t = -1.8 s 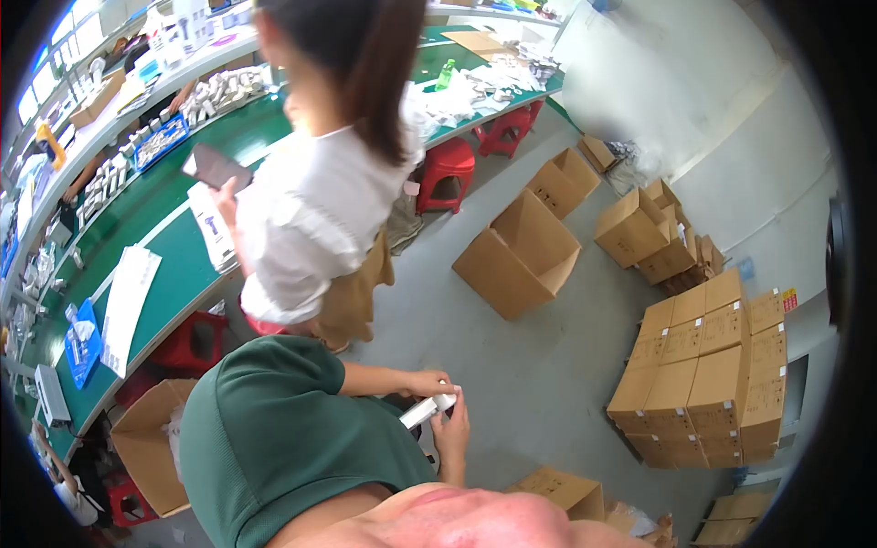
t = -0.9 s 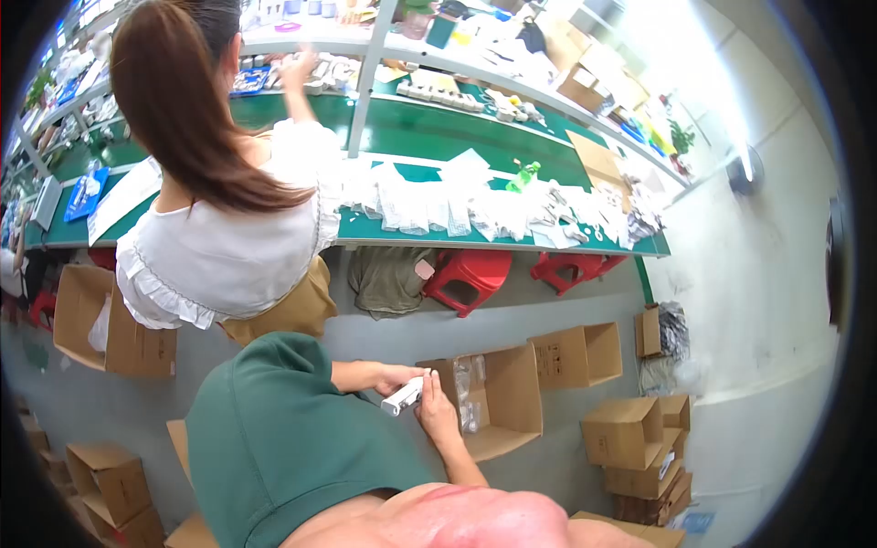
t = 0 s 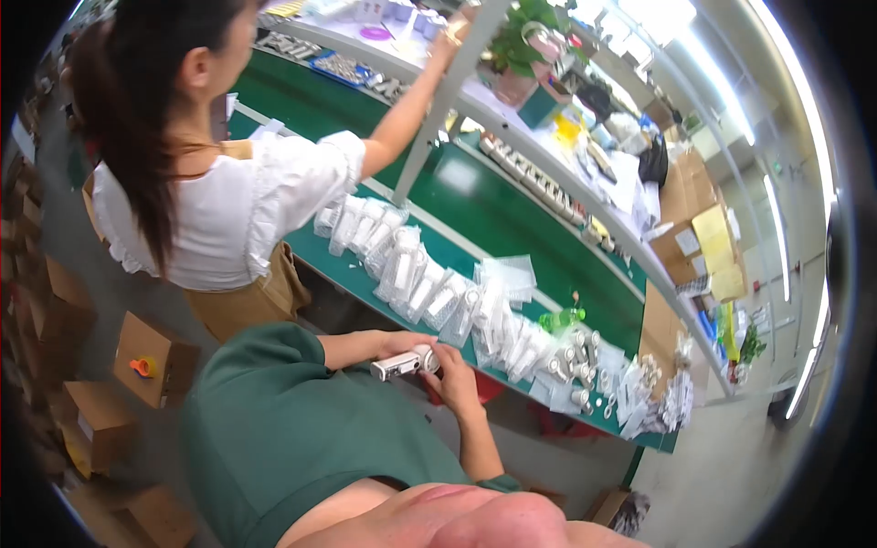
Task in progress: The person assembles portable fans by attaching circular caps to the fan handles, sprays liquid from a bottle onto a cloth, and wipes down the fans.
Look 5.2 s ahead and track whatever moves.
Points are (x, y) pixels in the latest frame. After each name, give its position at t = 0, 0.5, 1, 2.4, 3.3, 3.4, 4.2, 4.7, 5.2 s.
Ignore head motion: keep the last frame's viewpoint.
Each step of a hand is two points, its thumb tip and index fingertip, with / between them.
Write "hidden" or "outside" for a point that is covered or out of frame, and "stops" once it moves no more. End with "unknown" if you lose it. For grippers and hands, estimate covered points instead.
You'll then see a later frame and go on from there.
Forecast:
white handheld fan: (407, 363) (460, 366) (482, 395) (585, 377) (632, 420) (630, 425) (637, 417) (652, 408) (636, 409)
white circular fan cap: (429, 359) (476, 372) (493, 408) (596, 380) (637, 414) (638, 419) (644, 407) (655, 405) (644, 410)
left hand: (436, 337)/(437, 359) (492, 356)/(491, 373) (507, 401)/(498, 412) (593, 376)/(595, 390) (631, 402)/(632, 413) (628, 405)/(628, 417) (627, 395)/(621, 403) (661, 392)/(651, 393) (643, 392)/(638, 399)
right hand: (425, 374)/(434, 344) (475, 380)/(494, 358) (493, 410)/(515, 397) (599, 385)/(607, 369) (644, 421)/(651, 415) (643, 426)/(650, 421) (657, 413)/(660, 407) (664, 397)/(659, 395) (652, 402)/(649, 399)

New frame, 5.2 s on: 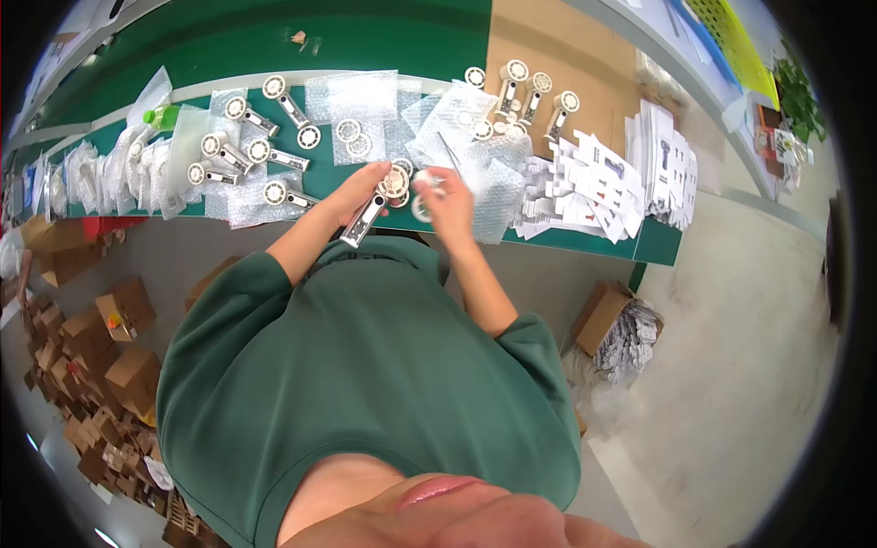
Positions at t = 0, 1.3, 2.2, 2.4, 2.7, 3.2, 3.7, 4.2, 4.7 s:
white handheld fan: (375, 205) (248, 259) (247, 252) (238, 253) (237, 262) (230, 267) (253, 249) (243, 255) (245, 252)
white circular fan cap: (425, 201) (357, 190) (357, 190) hidden hidden hidden hidden (387, 183) (336, 200)
small white disc: hidden (345, 187) (257, 217) (250, 224) (250, 226) (244, 230) (258, 216) (243, 223) (246, 218)
left hand: (385, 159)/(397, 174) (219, 233)/(242, 226) (222, 220)/(248, 196) (229, 235)/(242, 191) (223, 222)/(241, 191) (194, 224)/(229, 196) (218, 208)/(251, 192) (208, 217)/(238, 199) (209, 212)/(242, 196)
right hand: (416, 183)/(424, 173) (339, 193)/(337, 179) (244, 237)/(242, 214) (242, 241)/(234, 221) (234, 247)/(225, 228) (229, 251)/(223, 232) (298, 225)/(311, 192) (383, 193)/(404, 172) (337, 208)/(363, 172)

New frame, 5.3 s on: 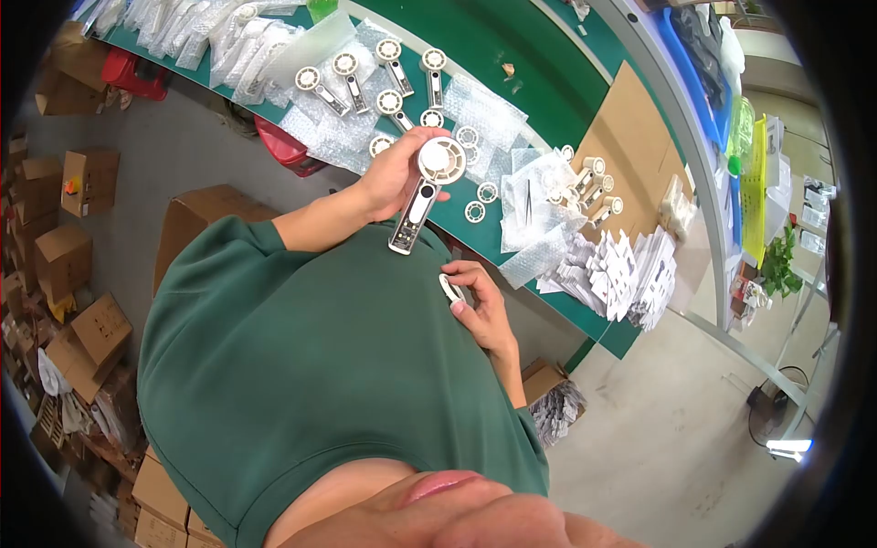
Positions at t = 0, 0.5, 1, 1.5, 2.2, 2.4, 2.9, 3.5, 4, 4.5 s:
white handheld fan: (426, 190) (419, 195) (399, 203) (394, 210) (387, 232) (385, 235) (352, 283) (409, 524) (554, 344) (498, 247)
white circular fan cap: (451, 289) (474, 219) (429, 168) (430, 172) (431, 188) (435, 193) (441, 242) (432, 334) (467, 254) (479, 185)
left hand: (419, 133)/(447, 136) (421, 136)/(445, 139) (413, 137)/(438, 137) (413, 139)/(444, 142) (419, 154)/(445, 156) (422, 159)/(446, 157) (453, 257)/(470, 177) (428, 321)/(468, 257) (418, 200)/(469, 170) (452, 174)/(469, 162)
right hand: (451, 304)/(452, 282) (452, 237)/(498, 194) (414, 191)/(446, 143) (416, 194)/(450, 146) (424, 208)/(446, 159) (425, 212)/(454, 164) (424, 245)/(473, 211) (453, 324)/(475, 226) (431, 253)/(490, 176) (488, 183)/(461, 171)

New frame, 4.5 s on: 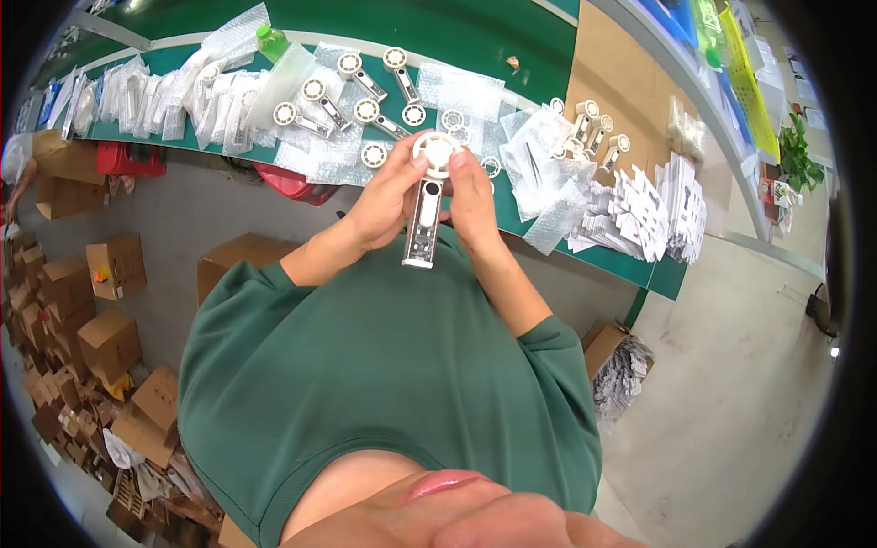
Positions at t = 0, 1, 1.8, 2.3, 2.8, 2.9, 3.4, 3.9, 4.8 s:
white handheld fan: (429, 196) (397, 195) (440, 170) (428, 169) stops
white circular fan cap: (436, 153) (400, 177) (434, 162) (421, 160) stops
left hand: (419, 153)/(438, 138) (388, 158)/(398, 147) (284, 180)/(282, 158) (181, 323)/(156, 264) (129, 402)/(84, 386) (125, 387)/(84, 344) (143, 381)/(95, 318) (313, 250)/(303, 241) (346, 293)/(355, 302)
right hand: (458, 152)/(434, 149) (411, 153)/(399, 147) (436, 187)/(443, 170) (435, 186)/(438, 166) (397, 188)/(397, 168) (393, 170)/(389, 153) (400, 111)/(396, 92) (371, 92)/(365, 82) (330, 158)/(322, 141)

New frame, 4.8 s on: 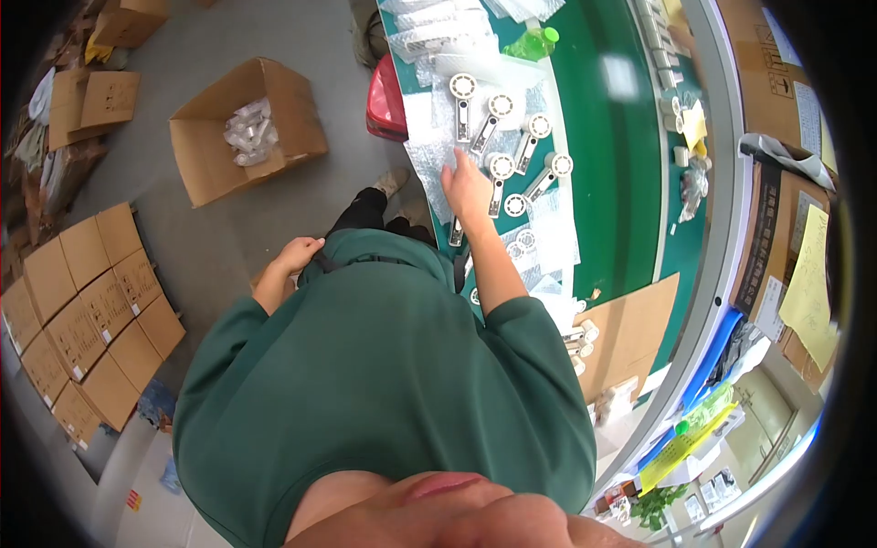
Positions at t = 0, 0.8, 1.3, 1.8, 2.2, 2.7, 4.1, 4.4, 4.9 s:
white plastic grille ring: (477, 296) (477, 296) (483, 295) (500, 285) (499, 285) (485, 362) (507, 353) hidden hidden
white plastic grille ring: (503, 290) (503, 290) (503, 290) (503, 290) (503, 290) (503, 290) (503, 290) (502, 288) (525, 266)
left hand: (323, 241)/(319, 252) (411, 223)/(402, 209) (438, 257)/(438, 246) (422, 252)/(422, 239) (423, 253)/(423, 239) (428, 249)/(430, 237) (531, 286)/(534, 280) (517, 246)/(517, 238) (448, 237)/(451, 231)
right hand: (447, 167)/(460, 148) (473, 317)/(494, 321) (482, 305)/(505, 303) (499, 299)/(517, 293) (496, 301)/(517, 291) (490, 361)/(504, 369) (509, 354)/(526, 360) (497, 298)/(518, 293) (522, 272)/(547, 265)

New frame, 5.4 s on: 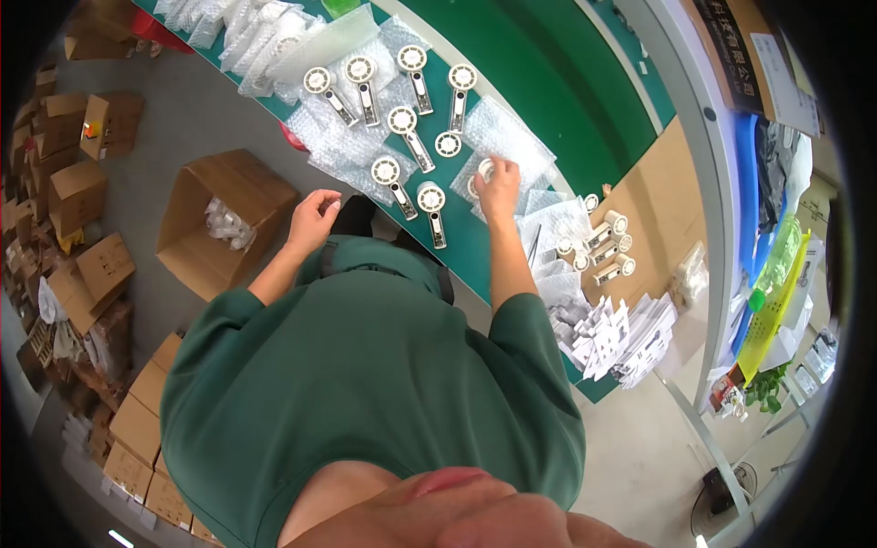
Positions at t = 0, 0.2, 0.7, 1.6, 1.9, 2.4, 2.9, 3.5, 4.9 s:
white plastic grille ring: (486, 170) (480, 188) (476, 172) (456, 144) (463, 159) (513, 263) (534, 283) hidden hidden
white plastic grille ring: (486, 170) (481, 188) (476, 172) (457, 144) (464, 158) (513, 262) (533, 282) hidden hidden
white plastic grille ring: (477, 186) (480, 188) (478, 172) (460, 143) (465, 157) (508, 258) (527, 276) hidden hidden
white round cap with solid center: (448, 144) (448, 144) (448, 144) (449, 147) (460, 161) (520, 271) (542, 292) hidden hidden
left hand: (337, 204)/(337, 197) (327, 198)/(327, 192) (296, 207)/(295, 201) (281, 247)/(278, 242) (317, 213)/(316, 203) (520, 243)/(529, 255) (548, 279)/(545, 279) (463, 268)/(466, 248) (122, 499)/(88, 479)
right hand: (479, 176)/(495, 155) (477, 194)/(491, 173) (463, 180)/(479, 159) (435, 155)/(461, 134) (443, 164)/(473, 148) (507, 278)/(535, 263) (533, 297)/(558, 285) (569, 262)/(595, 257) (212, 234)/(202, 209)

